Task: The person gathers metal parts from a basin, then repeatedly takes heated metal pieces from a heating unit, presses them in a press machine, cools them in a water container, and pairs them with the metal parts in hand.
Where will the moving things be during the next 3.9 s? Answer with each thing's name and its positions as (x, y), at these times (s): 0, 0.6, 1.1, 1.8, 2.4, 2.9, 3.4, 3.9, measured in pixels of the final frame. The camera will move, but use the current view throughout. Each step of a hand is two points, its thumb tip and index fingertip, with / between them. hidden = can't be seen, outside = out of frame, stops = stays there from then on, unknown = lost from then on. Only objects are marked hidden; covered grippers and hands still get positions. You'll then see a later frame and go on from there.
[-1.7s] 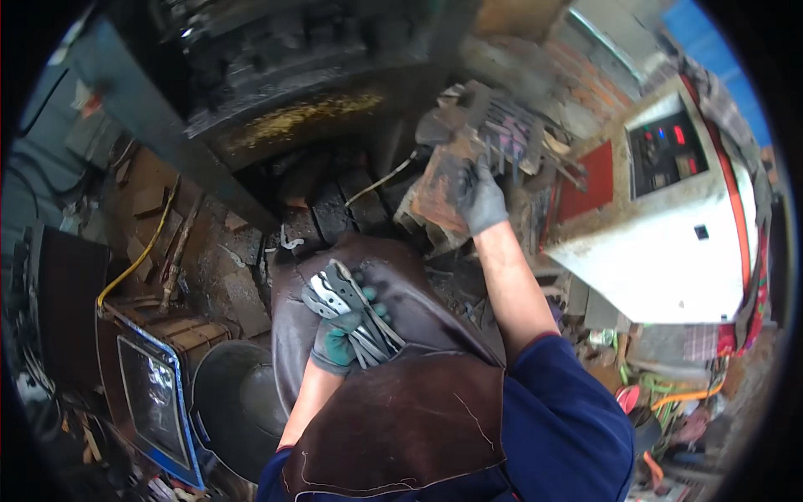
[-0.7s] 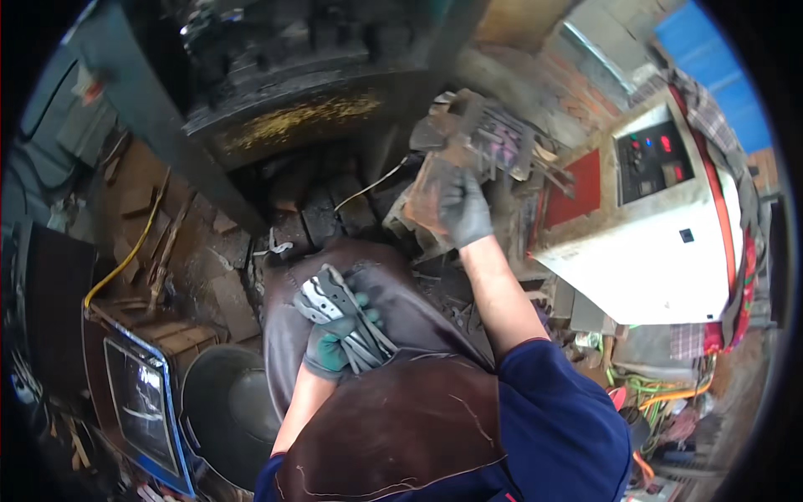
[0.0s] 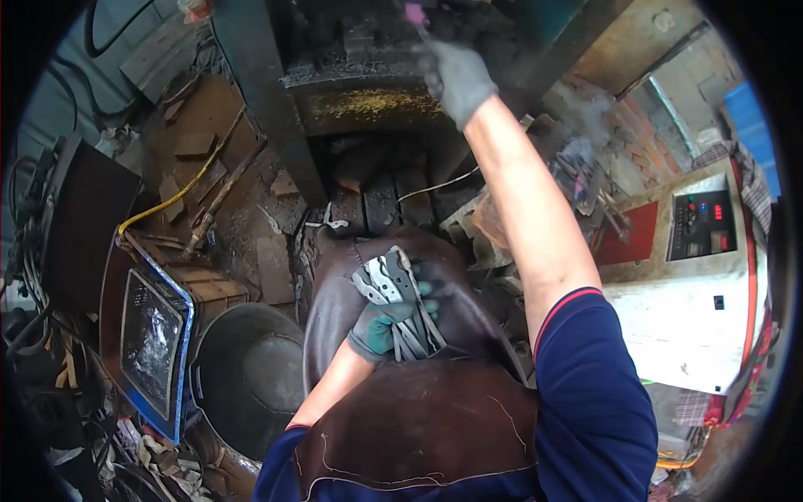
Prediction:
metal plier half: (419, 23) hidden hidden hidden (377, 54) hidden hidden hidden
metal plier half: (575, 189) (575, 189) (575, 189) (575, 189) (575, 189) (575, 189) (543, 134) (420, 13)
metal plier half: hidden hidden (434, 253) (552, 181) hidden hidden hidden hidden
right hand: (429, 43)/(421, 50) (416, 247)/(428, 250) (468, 294)/(462, 302) (545, 184)/(534, 193) (380, 115)/(367, 120) (552, 213)/(536, 217) (551, 184)/(539, 186) (426, 29)/(419, 35)

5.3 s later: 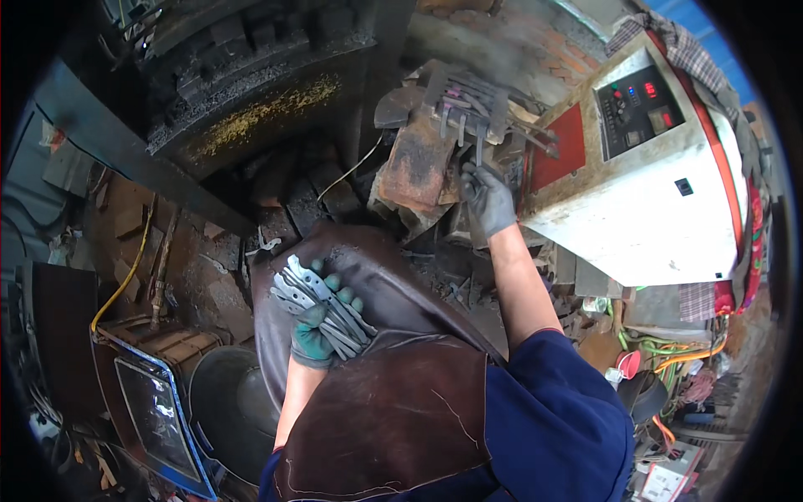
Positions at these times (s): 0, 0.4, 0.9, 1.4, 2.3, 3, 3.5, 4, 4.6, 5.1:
bunch of flat metal plier parts: (320, 305) (317, 304) (305, 314) (311, 310) (318, 307) (319, 306) (324, 309) (317, 298) stops
metal plier half: (444, 119) hidden hidden hidden (240, 37) hidden hidden hidden hidden hidden
left hand: (319, 310)/(318, 266) (323, 308)/(320, 268) (321, 311)/(317, 271) (326, 311)/(320, 271) (330, 307)/(324, 267) (337, 305)/(337, 274) (322, 303)/(345, 280) (313, 301)/(323, 271) (327, 300)/(318, 272) (330, 299)/(322, 271)
right hand: (482, 163)/(473, 161) (434, 126)/(424, 134) (243, 121)/(239, 128) (399, 155)/(384, 156) (254, 53)/(246, 65) (315, 249)/(330, 236) (313, 282)/(298, 247) (357, 307)/(364, 300) (453, 180)/(448, 167) (390, 107)/(381, 114)

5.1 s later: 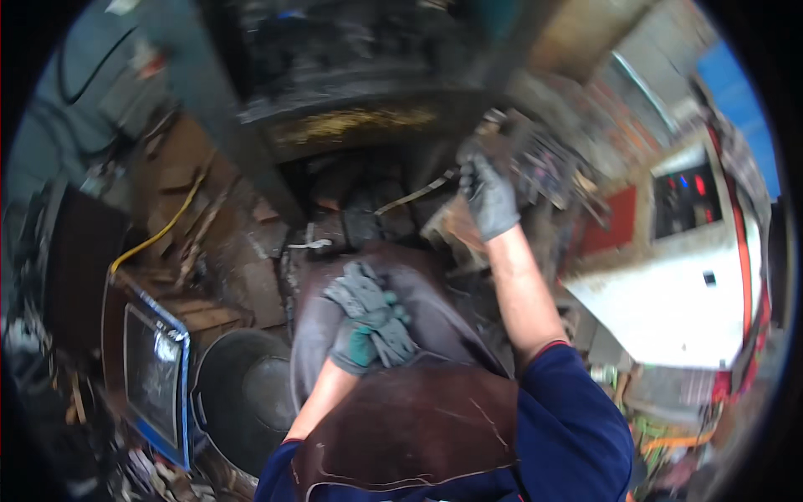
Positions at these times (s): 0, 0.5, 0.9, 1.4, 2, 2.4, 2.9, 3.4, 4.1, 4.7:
bunch of flat metal plier parts: (369, 311) (389, 303) (367, 311) (377, 312) (373, 313) (374, 309) (369, 312) (378, 309) stops
metal plier half: hidden hidden hidden (520, 167) (355, 32) hidden hidden hidden hidden (388, 66)
left hand: (384, 313)/(381, 285) (401, 310)/(408, 289) (378, 316)/(381, 290) (387, 315)/(385, 286) (388, 317)/(386, 285) (383, 312)/(380, 279) (379, 315)/(376, 278) (378, 309)/(386, 281) (381, 313)/(378, 279) (389, 309)/(387, 279)
right hand: (481, 152)/(471, 155) (320, 141)/(310, 144) (493, 194)/(481, 191) (518, 207)/(507, 203) (369, 48)/(362, 55) (410, 284)/(419, 284) (407, 322)/(412, 318) (427, 309)/(430, 303) (524, 232)/(522, 222) (399, 64)/(388, 79)

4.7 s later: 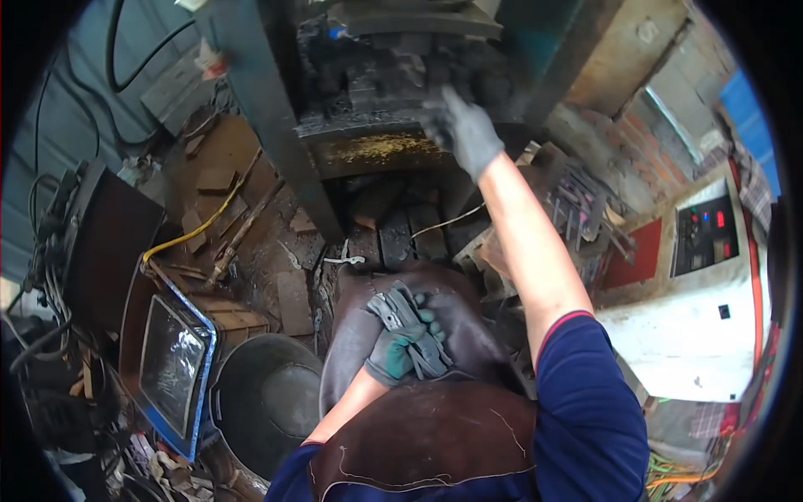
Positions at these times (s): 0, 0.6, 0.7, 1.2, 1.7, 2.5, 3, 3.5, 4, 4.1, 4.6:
metal plier half: hidden hidden hidden (572, 228) (413, 74) hidden hidden hidden hidden (415, 73) (158, 288)
metal plier half: hidden hidden hidden hidden hidden hidden (472, 273) (571, 237) hidden hidden hidden
left hand: (420, 328)/(420, 299) (427, 330)/(437, 314) (417, 330)/(419, 305) (414, 332)/(409, 302) (419, 333)/(419, 303) (416, 325)/(428, 303) (412, 332)/(418, 311) (416, 331)/(417, 308) (421, 333)/(424, 309) stops
right hand: (445, 94)/(434, 108) (358, 230)/(352, 224) (459, 224)/(449, 231) (573, 251)/(564, 253) (432, 91)/(426, 100) (429, 312)/(444, 301) (525, 265)/(517, 268) (569, 258)/(562, 252) (472, 113)/(456, 122) (431, 78)/(418, 89) (301, 234)/(293, 189)

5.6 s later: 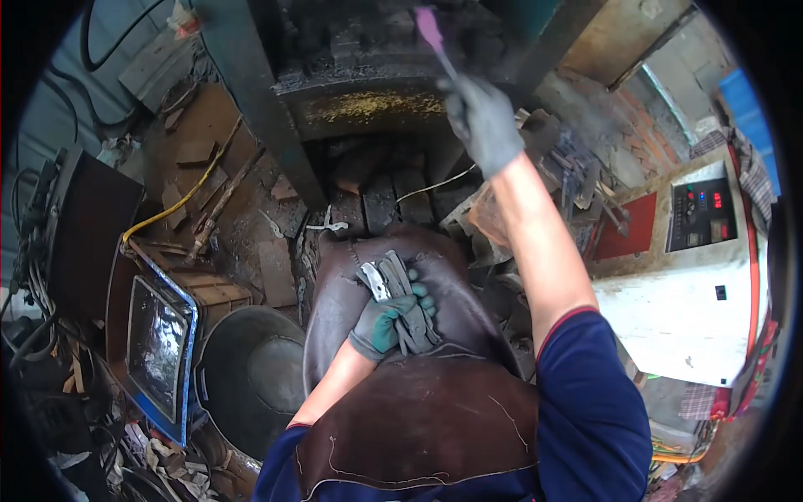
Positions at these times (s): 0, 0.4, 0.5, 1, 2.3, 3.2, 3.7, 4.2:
metal plier half: (435, 41) (395, 15) hidden hidden (389, 19) hidden hidden hidden
metal plier half: hidden hidden hidden hidden hidden (566, 181) (520, 112) (397, 15)
right hand: (459, 83)/(448, 92) (401, 31)/(393, 40) (417, 46)/(407, 52) (422, 242)/(432, 249) (409, 32)/(396, 42) (560, 193)/(550, 193) (525, 180)/(512, 174) (405, 31)/(393, 40)

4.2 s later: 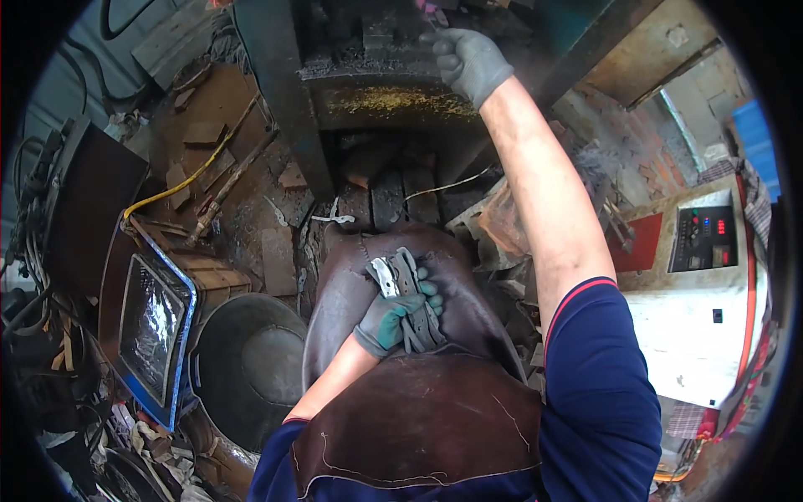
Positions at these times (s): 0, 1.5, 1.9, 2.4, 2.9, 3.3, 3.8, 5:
bunch of flat metal plier parts: (404, 296) (401, 298) (405, 293) (419, 285) (402, 296) (398, 299) (404, 295) (394, 290)
metal plier half: (432, 14) hidden hidden (384, 53) hidden hidden hidden hidden
metal plier half: (589, 213) (589, 213) hidden hidden hidden (575, 209) (435, 18) hidden
left hand: (420, 301)/(424, 272) (412, 295)/(415, 269) (416, 296)/(419, 272) (437, 294)/(444, 283) (414, 297)/(420, 276) (413, 299)/(416, 272) (420, 299)/(423, 272) (402, 281)/(404, 244)
right hand: (439, 30)/(426, 38) (560, 236)/(553, 225) (543, 156)/(533, 160) (390, 108)/(372, 106) (535, 214)/(524, 217) (570, 235)/(562, 234) (446, 33)/(432, 44) (448, 298)/(449, 301)

